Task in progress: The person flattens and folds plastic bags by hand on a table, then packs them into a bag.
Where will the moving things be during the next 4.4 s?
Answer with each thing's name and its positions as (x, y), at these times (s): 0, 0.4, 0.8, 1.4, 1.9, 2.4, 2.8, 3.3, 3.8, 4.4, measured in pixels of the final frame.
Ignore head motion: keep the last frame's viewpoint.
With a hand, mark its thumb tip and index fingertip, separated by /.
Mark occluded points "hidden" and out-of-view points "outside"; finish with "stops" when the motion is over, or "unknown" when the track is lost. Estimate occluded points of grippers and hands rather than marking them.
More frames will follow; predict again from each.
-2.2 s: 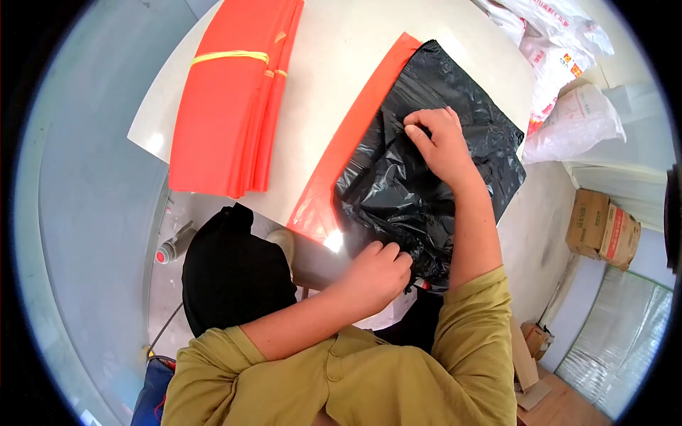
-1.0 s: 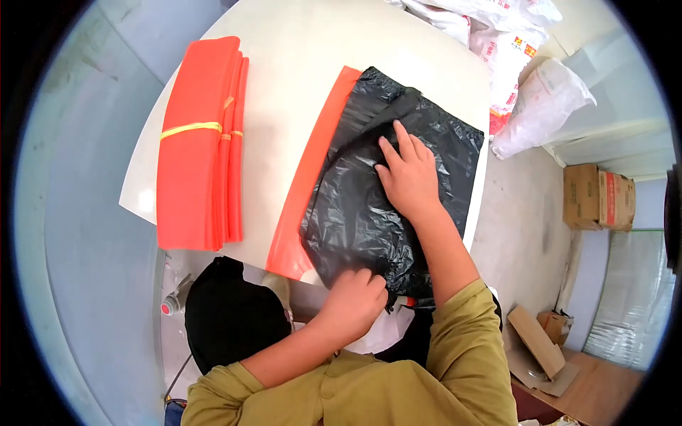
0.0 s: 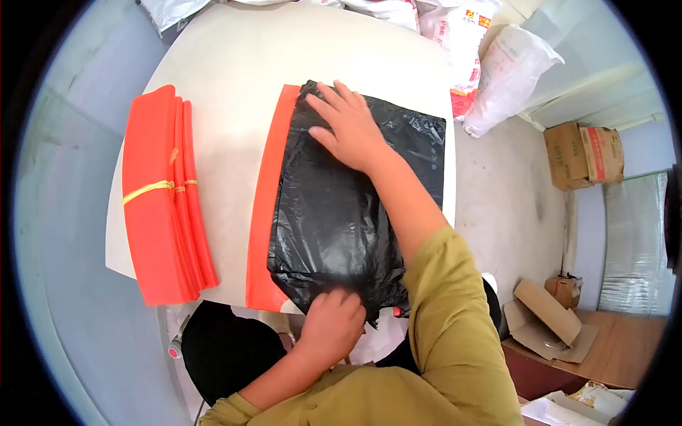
black plastic bag: (354, 192) (360, 197) (364, 195) (376, 224) (391, 240) (391, 236) (393, 248) (388, 239) (393, 260) (381, 241)
left hand: (358, 328)/(354, 321) (356, 328)/(355, 317) (356, 326)/(357, 314) (358, 316)/(355, 310) (358, 302)/(347, 299) (358, 311)/(345, 308) (360, 319)/(348, 315) (354, 317)/(347, 313) (349, 332)/(359, 326) (351, 330)/(359, 323)
right hand: (314, 132)/(310, 98) (355, 174)/(351, 137) (364, 134)/(365, 106) (441, 248)/(455, 225) (439, 315)/(445, 296) (420, 306)/(420, 293) (404, 329)/(414, 310) (409, 328)/(408, 322) (421, 341)/(423, 325) (395, 300)/(388, 276)

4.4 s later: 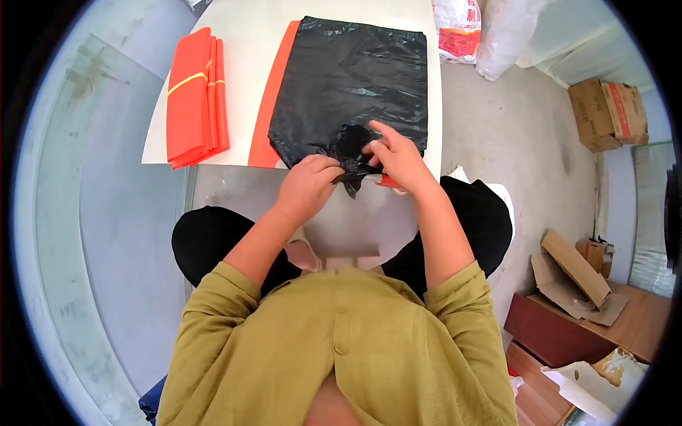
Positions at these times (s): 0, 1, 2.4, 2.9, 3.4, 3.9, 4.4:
black plastic bag: (352, 89) (348, 87) (361, 94) (357, 90) (355, 89) (356, 84) (358, 106)
left hand: (334, 182)/(341, 172) (332, 184)/(340, 171) (343, 156)/(340, 150) (336, 162)/(342, 149) (333, 172)/(343, 155) (328, 161)/(339, 143) (305, 167)/(296, 155)
right hand: (372, 146)/(369, 133) (361, 154)/(347, 116) (394, 147)/(397, 130) (364, 181)/(361, 163) (364, 179)/(362, 156) (363, 166)/(355, 150) (371, 164)/(374, 168)

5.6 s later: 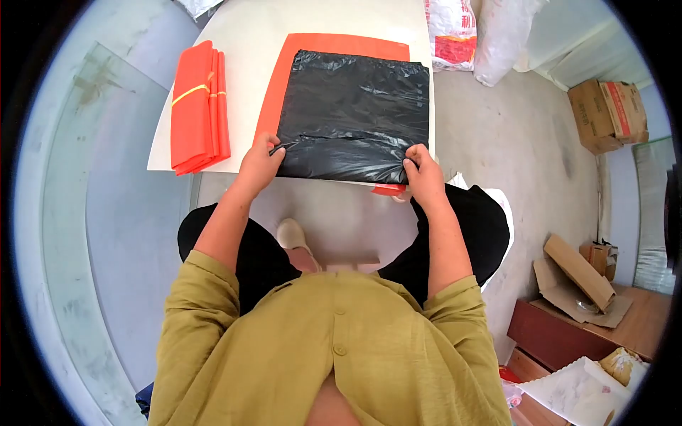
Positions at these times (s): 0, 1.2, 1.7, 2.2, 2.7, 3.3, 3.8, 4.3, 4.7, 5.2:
left hand: (282, 150)/(274, 142) (282, 177)/(296, 150) (282, 169)/(283, 157) (287, 128)/(281, 127) (279, 128)/(278, 120) (287, 145)/(285, 124) (288, 145)/(284, 126) (287, 136)/(286, 118) (290, 136)/(285, 115) (331, 163)/(343, 126)
right hand: (406, 161)/(409, 154) (413, 188)/(401, 163) (422, 178)/(420, 164) (422, 145)/(424, 135) (423, 149)/(421, 140) (445, 155)/(446, 143) (422, 149)/(433, 131) (421, 139)/(423, 126) (407, 145)/(415, 125) (367, 168)/(367, 129)

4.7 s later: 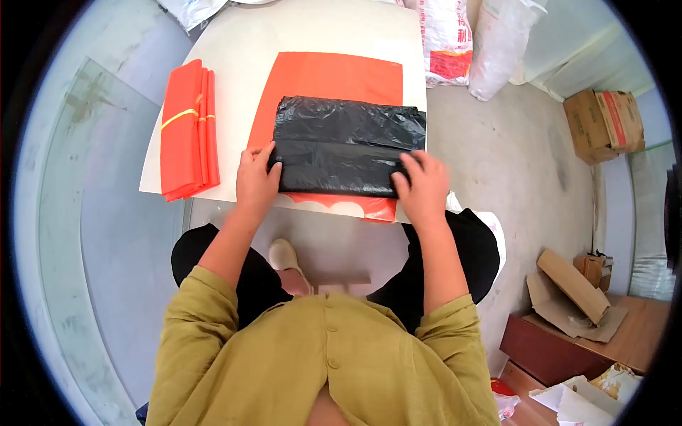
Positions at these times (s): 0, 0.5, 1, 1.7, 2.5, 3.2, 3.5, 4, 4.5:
black plastic bag: (347, 146) (346, 144) (347, 142) (347, 139) (341, 167) (339, 177) (340, 182) (337, 175) (334, 174)
left hand: (279, 166)/(273, 143) (320, 194)/(332, 157) (302, 189)/(318, 150) (293, 181)/(310, 151) (278, 211)/(300, 181) (263, 208)/(277, 191) (267, 172)/(268, 171) (272, 170)/(253, 148) (271, 166)/(261, 148)
right hand: (397, 177)/(406, 156) (356, 199)/(356, 159) (368, 192)/(366, 156) (383, 185)/(374, 157) (384, 222)/(370, 191) (408, 223)/(397, 198) (409, 188)/(412, 175) (408, 176)/(415, 160) (405, 170)/(407, 162)

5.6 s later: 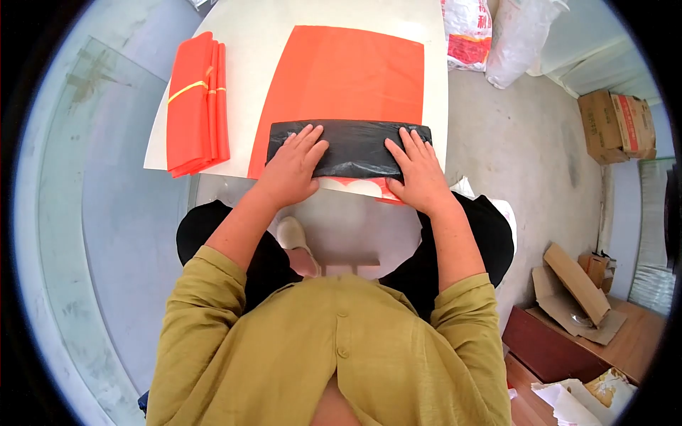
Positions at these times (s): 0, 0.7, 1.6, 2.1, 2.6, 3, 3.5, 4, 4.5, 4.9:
left hand: (312, 174)/(325, 142) (308, 168)/(333, 144) (327, 197)/(320, 174) (346, 170)/(338, 127) (360, 179)/(351, 124) (357, 180)/(356, 132) (360, 177)/(361, 133) (360, 185)/(365, 145) (314, 200)/(307, 193) (333, 210)/(333, 202)
right hand: (392, 178)/(390, 140) (372, 209)/(374, 191) (367, 140)/(396, 115) (377, 147)/(395, 120) (360, 136)/(379, 103) (362, 125)/(367, 101) (340, 121)/(341, 97) (339, 109)/(346, 82) (349, 145)/(354, 115) (365, 212)/(386, 182)

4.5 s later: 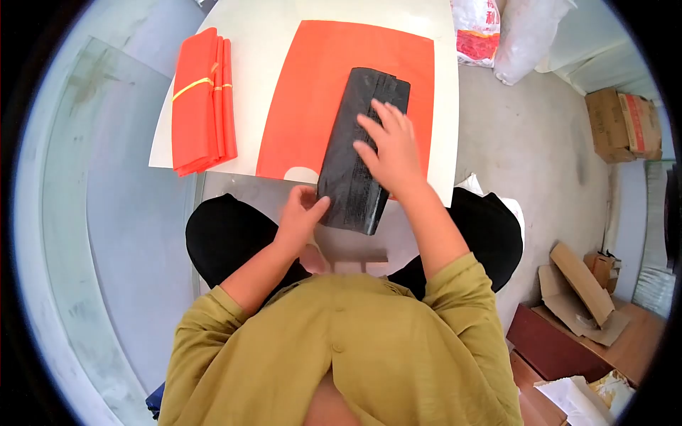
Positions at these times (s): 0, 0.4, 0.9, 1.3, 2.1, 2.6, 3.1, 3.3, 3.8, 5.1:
black plastic bag: (363, 149) (363, 156) (360, 164) (370, 125) (374, 119) stops
red bag bundle with yellow band: (193, 94) (193, 94) (193, 94) (193, 94) (195, 97) (205, 117) (252, 188) (287, 201) (513, 249) (476, 255)
left hand: (324, 198)/(316, 190) (344, 209)/(342, 200) (344, 227)/(338, 213) (346, 180)/(323, 158) (186, 144)/(176, 138) (198, 170)/(193, 160) (232, 189)/(237, 175) (263, 194)/(266, 178) (485, 271)/(491, 236) (516, 234)/(526, 225)
right hand: (360, 143)/(365, 113) (375, 211)/(397, 181) (359, 219)/(389, 178) (373, 165)/(399, 131) (289, 196)/(287, 164) (212, 142)/(229, 110) (251, 198)/(259, 150) (293, 209)/(296, 171) (526, 284)/(542, 246) (481, 270)/(489, 258)

